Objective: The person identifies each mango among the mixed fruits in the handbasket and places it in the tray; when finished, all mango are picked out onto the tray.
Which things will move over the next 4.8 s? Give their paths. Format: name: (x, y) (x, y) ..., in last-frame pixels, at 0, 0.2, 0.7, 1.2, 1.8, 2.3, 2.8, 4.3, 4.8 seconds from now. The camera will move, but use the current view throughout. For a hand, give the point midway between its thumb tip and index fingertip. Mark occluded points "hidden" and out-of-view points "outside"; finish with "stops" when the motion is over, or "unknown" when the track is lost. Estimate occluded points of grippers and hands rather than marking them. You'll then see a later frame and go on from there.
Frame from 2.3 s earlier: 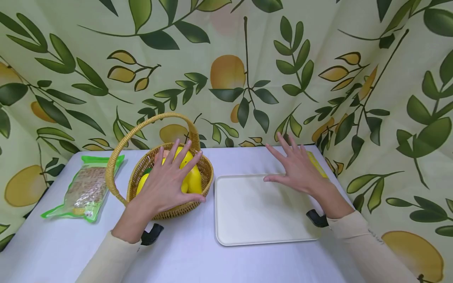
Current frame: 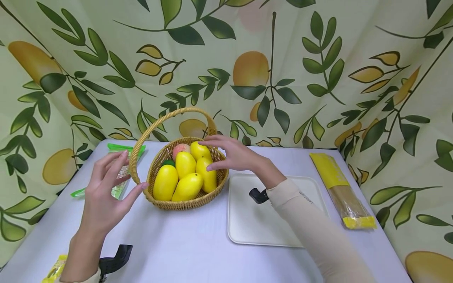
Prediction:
yellow mango: (207, 175) (207, 175) (207, 175) (207, 174) (207, 174) (207, 175) (206, 175) (232, 153) (249, 161)
right hand: (204, 157) (201, 159) (200, 160) (200, 164) (202, 169) (201, 171) (200, 173) (234, 149) (252, 156)

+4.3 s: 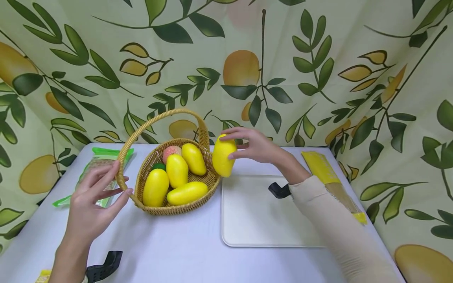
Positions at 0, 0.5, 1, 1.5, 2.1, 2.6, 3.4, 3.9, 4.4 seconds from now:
yellow mango: (224, 156) (242, 163) (240, 173) (239, 185) (238, 187) (239, 187) (239, 187) (243, 189) (243, 189)
right hand: (226, 150) (245, 157) (243, 168) (241, 181) (239, 180) (241, 178) (241, 179) (241, 172) (237, 164)

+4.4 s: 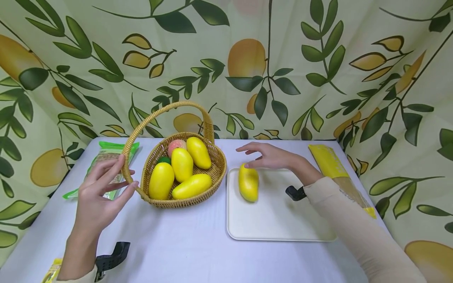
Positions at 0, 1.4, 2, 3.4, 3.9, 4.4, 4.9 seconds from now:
yellow mango: (192, 186) (192, 186) (192, 186) (193, 187) (194, 186) (197, 181) (198, 175)
right hand: (242, 159) (198, 164) (190, 173) (193, 185) (194, 184) (196, 178) (197, 171)

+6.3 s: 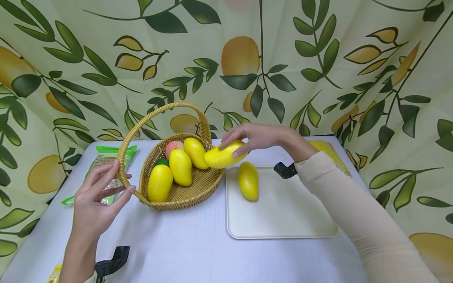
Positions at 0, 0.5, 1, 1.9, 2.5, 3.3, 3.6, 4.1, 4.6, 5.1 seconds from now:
yellow mango: (226, 154) (242, 148) (259, 146) (273, 160) (271, 176) (269, 178) stops
right hand: (229, 153) (247, 148) (264, 144) (279, 154) (272, 166) (270, 170) (269, 170) (269, 170) (269, 170) (270, 165)

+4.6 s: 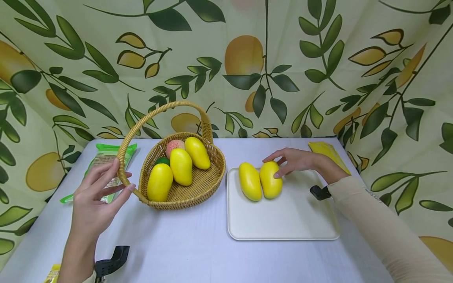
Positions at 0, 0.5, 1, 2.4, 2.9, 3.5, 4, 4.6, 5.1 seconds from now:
yellow mango: (271, 180) (278, 173) stops
yellow mango: (197, 153) (197, 153) (197, 153) (197, 153) (197, 153) (197, 154) (199, 161) (203, 164) (206, 167)
right hand: (271, 171) (272, 166) (260, 156) (208, 152) (200, 151) (193, 152) (193, 158) (194, 161) (198, 163)

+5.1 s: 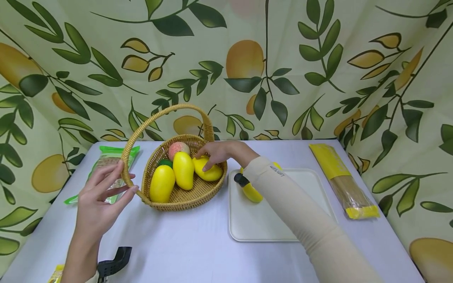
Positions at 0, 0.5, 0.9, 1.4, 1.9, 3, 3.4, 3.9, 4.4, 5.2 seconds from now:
yellow mango: (207, 168) (207, 170) (206, 172) (205, 173) (204, 166) (221, 149) (243, 144) (278, 152) (299, 167) (295, 181)
right hand: (200, 165) (199, 167) (198, 169) (197, 171) (196, 162) (215, 144) (238, 139) (277, 145) (298, 159) (295, 174)

